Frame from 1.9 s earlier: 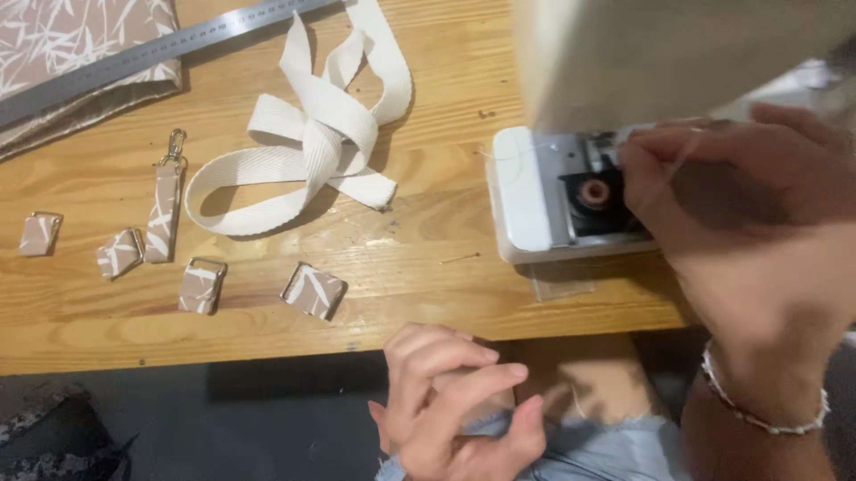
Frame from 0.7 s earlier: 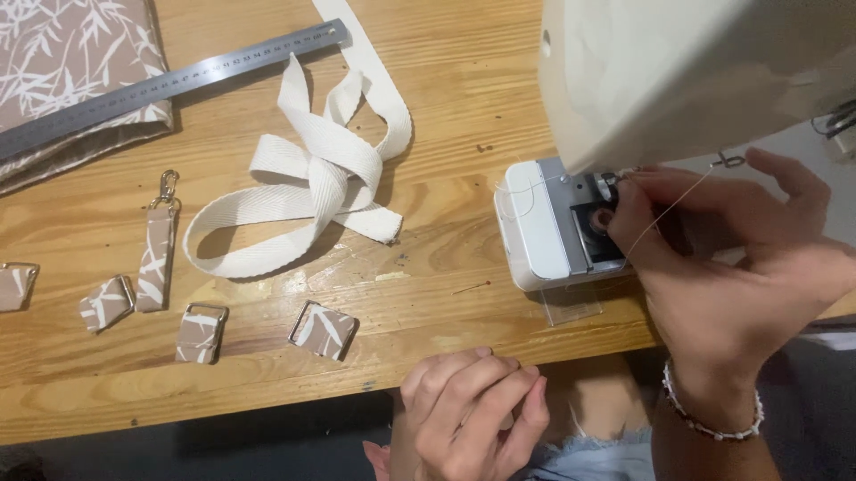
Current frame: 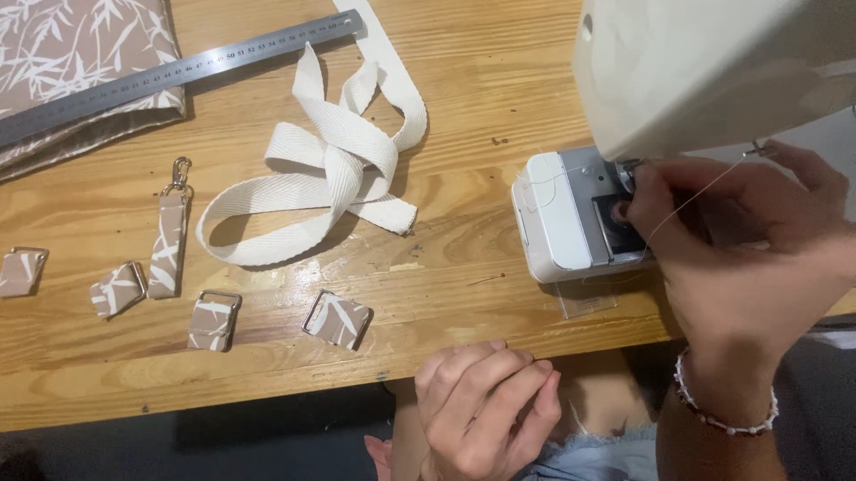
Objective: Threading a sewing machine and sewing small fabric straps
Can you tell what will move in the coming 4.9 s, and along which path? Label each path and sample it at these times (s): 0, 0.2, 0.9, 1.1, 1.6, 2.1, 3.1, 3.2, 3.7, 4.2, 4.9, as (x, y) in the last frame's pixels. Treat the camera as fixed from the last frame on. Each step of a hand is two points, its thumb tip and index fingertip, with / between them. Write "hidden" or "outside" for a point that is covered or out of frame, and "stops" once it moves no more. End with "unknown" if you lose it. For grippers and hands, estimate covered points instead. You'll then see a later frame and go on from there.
thin white sewing thread: (685, 206) (693, 206) (695, 208) (695, 209) (806, 184) (737, 192) (701, 305) (687, 305) (572, 153) (532, 142) (585, 159)
left hand: (554, 371)/(548, 369) (555, 372)/(547, 368) (656, 177)/(614, 177) (662, 157)/(597, 196) (499, 150)/(498, 176) (589, 294)/(535, 374) (748, 387)/(682, 466) (727, 387)/(664, 460) (507, 101)/(473, 157) (522, 79)/(467, 108) (510, 105)/(472, 116)
right hand: (655, 171)/(673, 158) (649, 168)/(672, 161) (653, 203)/(650, 170) (662, 201)/(648, 174) (754, 201)/(749, 184) (716, 200)/(711, 197) (744, 194)/(692, 187) (750, 215)/(684, 204) (751, 229)/(664, 209) (714, 144)/(779, 144) (733, 158)/(733, 174)

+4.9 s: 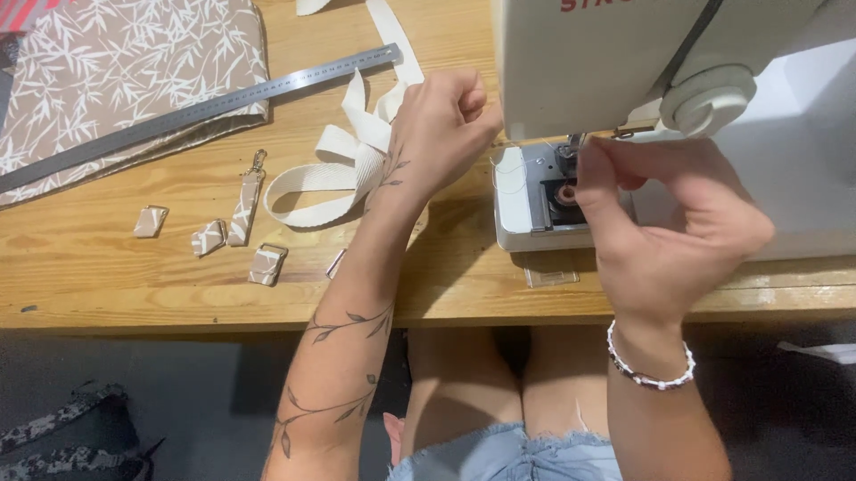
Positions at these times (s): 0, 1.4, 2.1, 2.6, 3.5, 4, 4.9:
clear plastic bobbin cover: (551, 270) (551, 270) (561, 277) (597, 291) (587, 255) (584, 250) (572, 208)
thin white sewing thread: (522, 144) (515, 143) (527, 150) (508, 130) (477, 97) hidden hidden
left hand: (488, 110)/(452, 116) (481, 97)/(454, 112) (546, 192)/(484, 176) (498, 128)/(508, 151) (454, 44)/(445, 84) (527, 87)/(515, 130) (489, 121)/(455, 109)
right hand: (586, 135)/(596, 148) (645, 174)/(651, 168) (576, 326)/(550, 307) (597, 321)/(582, 318) (613, 271)/(571, 277) (607, 256)/(569, 270) (538, 265)/(522, 253)

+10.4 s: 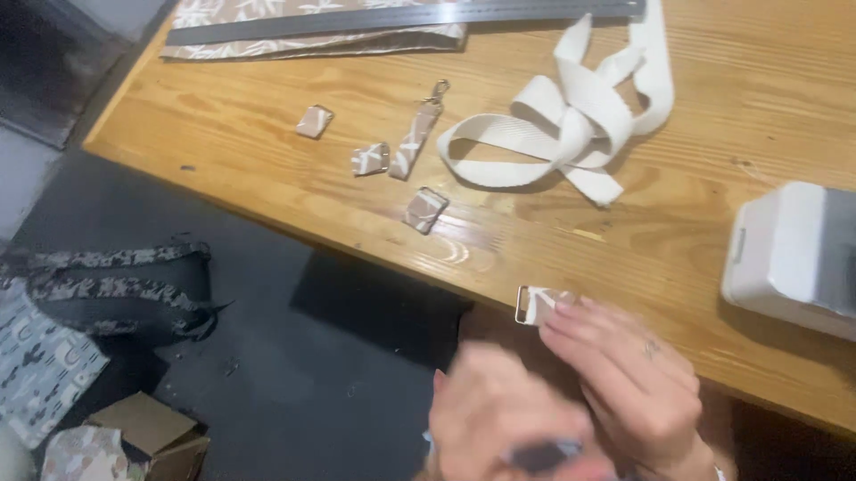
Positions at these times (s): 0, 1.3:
beige patterned fabric tab with metal ring: (540, 306) outside
left hand: (609, 461)/(586, 423) outside
right hand: (572, 353)/(545, 335) outside

